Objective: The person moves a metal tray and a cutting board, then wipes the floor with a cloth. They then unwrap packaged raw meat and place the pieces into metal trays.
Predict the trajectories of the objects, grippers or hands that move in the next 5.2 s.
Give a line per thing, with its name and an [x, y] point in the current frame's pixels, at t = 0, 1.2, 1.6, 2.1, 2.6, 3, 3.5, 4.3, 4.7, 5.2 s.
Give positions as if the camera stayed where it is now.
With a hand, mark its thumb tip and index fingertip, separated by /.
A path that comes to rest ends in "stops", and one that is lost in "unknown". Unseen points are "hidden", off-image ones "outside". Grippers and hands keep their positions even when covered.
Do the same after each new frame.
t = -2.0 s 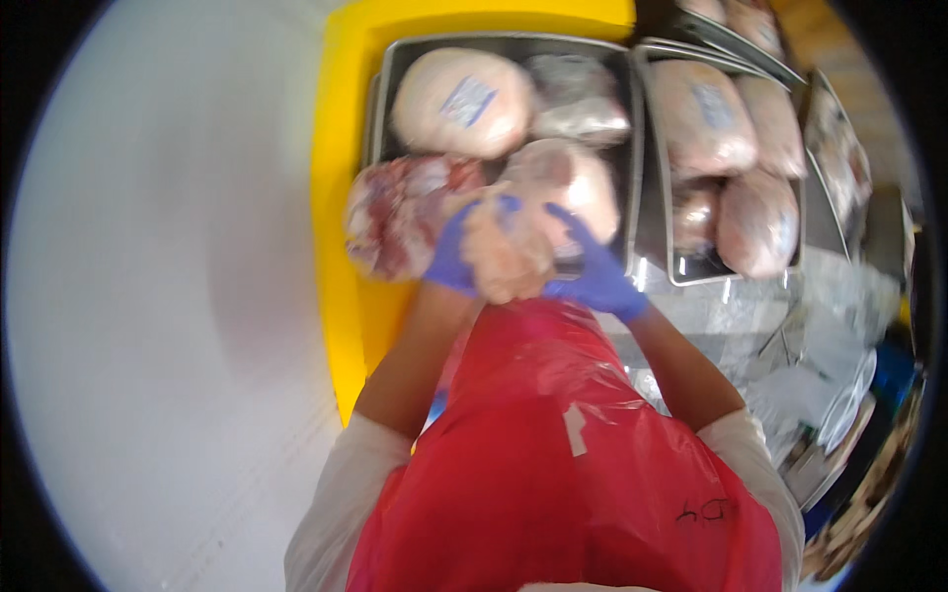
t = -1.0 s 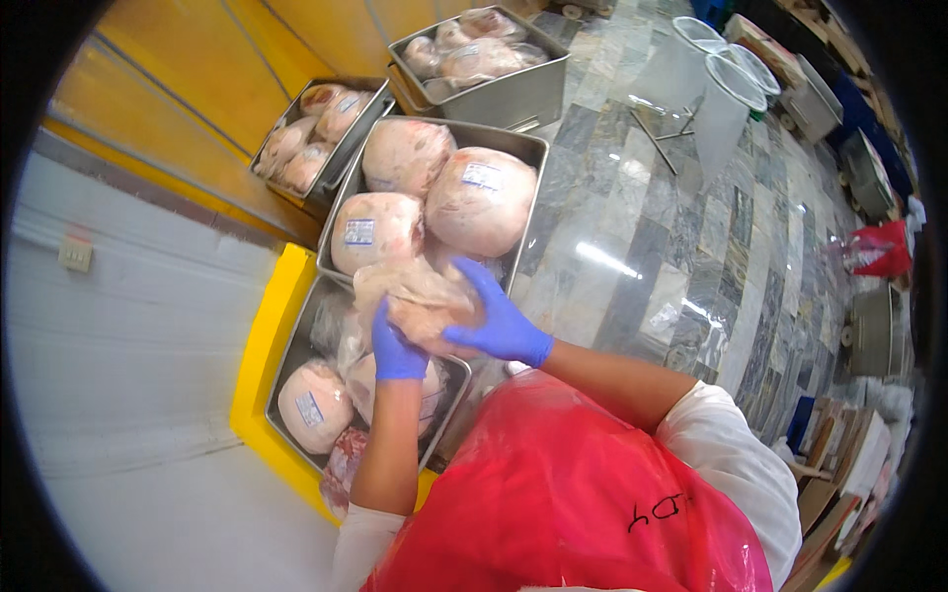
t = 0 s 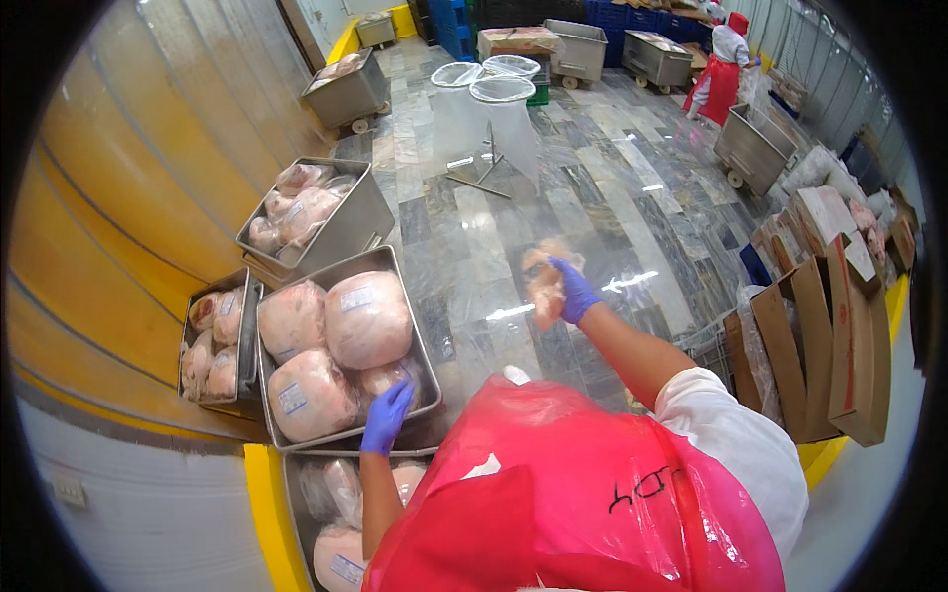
pale wrapped ham with blue label: [341, 559] [341, 559] [341, 559] [341, 559] [341, 559] [341, 559] [341, 559] [369, 561] [369, 560] [344, 571]
left hand: [409, 391]/[410, 381] [503, 524]/[497, 523] [516, 510]/[519, 517] [535, 534]/[539, 535] [580, 546]/[583, 548] [558, 590]/[566, 585] outside outside stops
right hand: [555, 257]/[547, 260] [545, 261]/[552, 267] [536, 237]/[545, 244] [495, 280]/[499, 283] [486, 323]/[495, 319] [380, 472]/[380, 467] [381, 525]/[364, 514] [327, 552]/[334, 545] [328, 539]/[341, 530] [343, 565]/[317, 544]

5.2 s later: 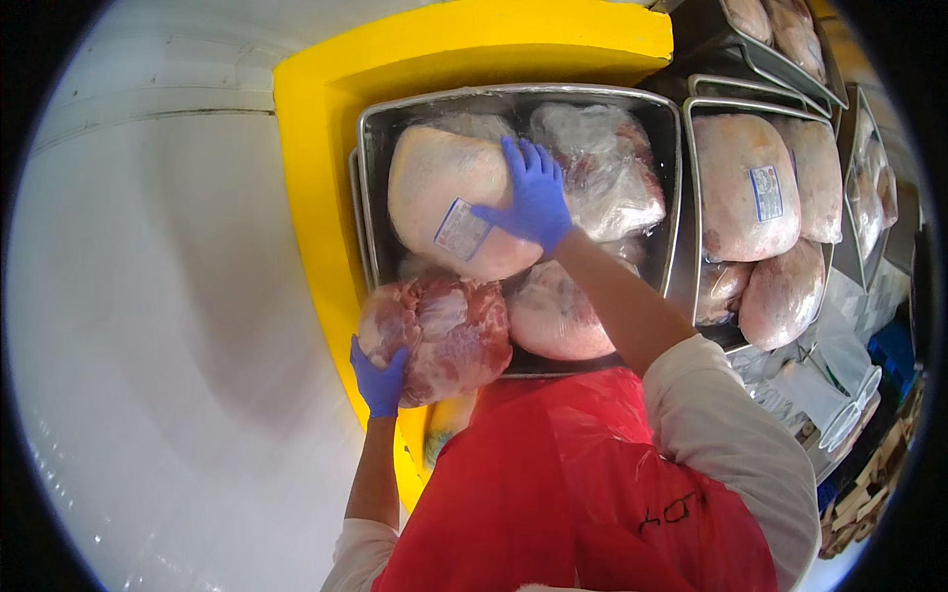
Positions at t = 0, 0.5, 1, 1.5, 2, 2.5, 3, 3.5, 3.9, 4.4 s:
small meat cut in loose plastic: [597, 167] [597, 167] [602, 171] [595, 161] [602, 178] [601, 172] [608, 170] [602, 144] stops
left hand: [403, 353]/[355, 336] [400, 348]/[352, 334] [402, 348]/[353, 333] [403, 346]/[356, 331] [399, 346]/[354, 334] [399, 345]/[354, 332] [403, 345]/[355, 332] [401, 346]/[354, 332] [401, 344]/[353, 333] [546, 357]/[527, 320]
right hand: [479, 199]/[511, 141] [521, 171]/[541, 125] [611, 197]/[660, 174] [616, 168]/[639, 157] [641, 192]/[651, 211] [669, 211]/[643, 202] [648, 130]/[651, 129] [573, 154]/[630, 114] [602, 235]/[623, 193] [590, 323]/[640, 288]

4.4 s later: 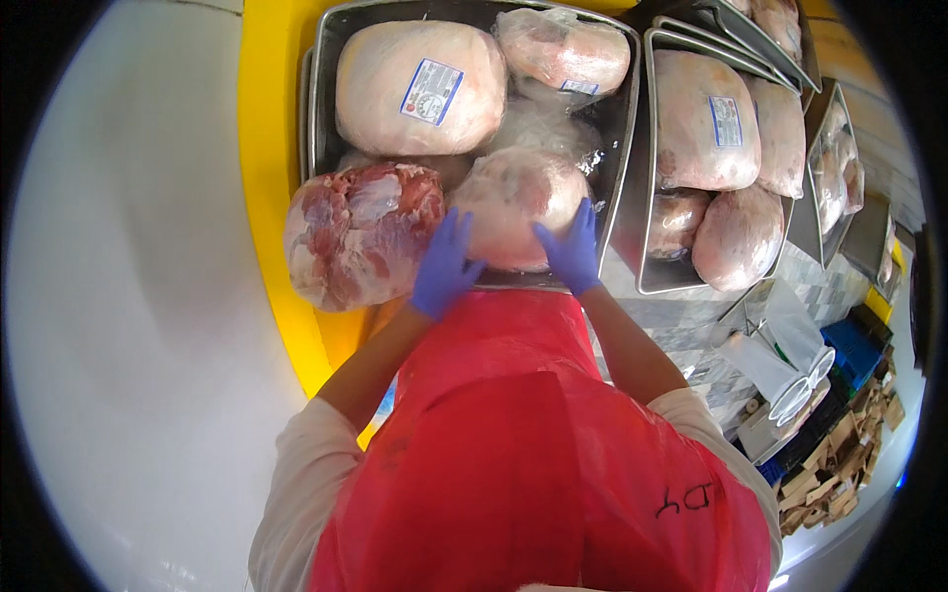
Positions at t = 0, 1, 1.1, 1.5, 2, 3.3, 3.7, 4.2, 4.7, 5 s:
round pink wrapped ham: [518, 209] [514, 206] [515, 205] [514, 198] [540, 180] stops
left hand: [484, 261]/[466, 218] [454, 235]/[464, 224] [455, 230]/[465, 214] [454, 225]/[469, 211] [466, 194]/[468, 183] [402, 306]/[394, 303] [549, 313]/[540, 297] [642, 297]/[640, 273] [619, 276]/[612, 269] [621, 266]/[617, 266]
right hand: [534, 230]/[590, 201] [538, 228]/[591, 187] [539, 227]/[593, 186] [559, 201]/[592, 175] [557, 226]/[592, 167] [619, 316]/[626, 307] [652, 371]/[648, 375] [694, 361]/[694, 357] [738, 284]/[748, 268] [737, 264]/[741, 257]

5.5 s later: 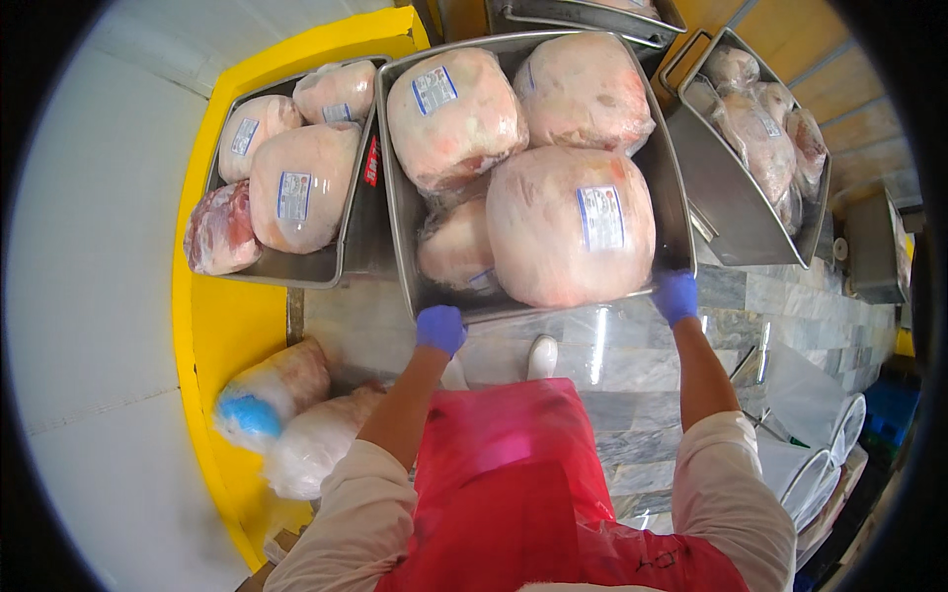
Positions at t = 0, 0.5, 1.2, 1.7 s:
steel tub cart of wrapped hams: [533, 178] [531, 201] [522, 189] [533, 151]
left hand: [461, 323]/[452, 321] [440, 349]/[427, 335] [411, 321]/[408, 309] [420, 264]/[414, 249]
right hand: [651, 286]/[655, 286] [634, 350]/[636, 349] [614, 350]/[615, 351] [618, 299]/[619, 295]

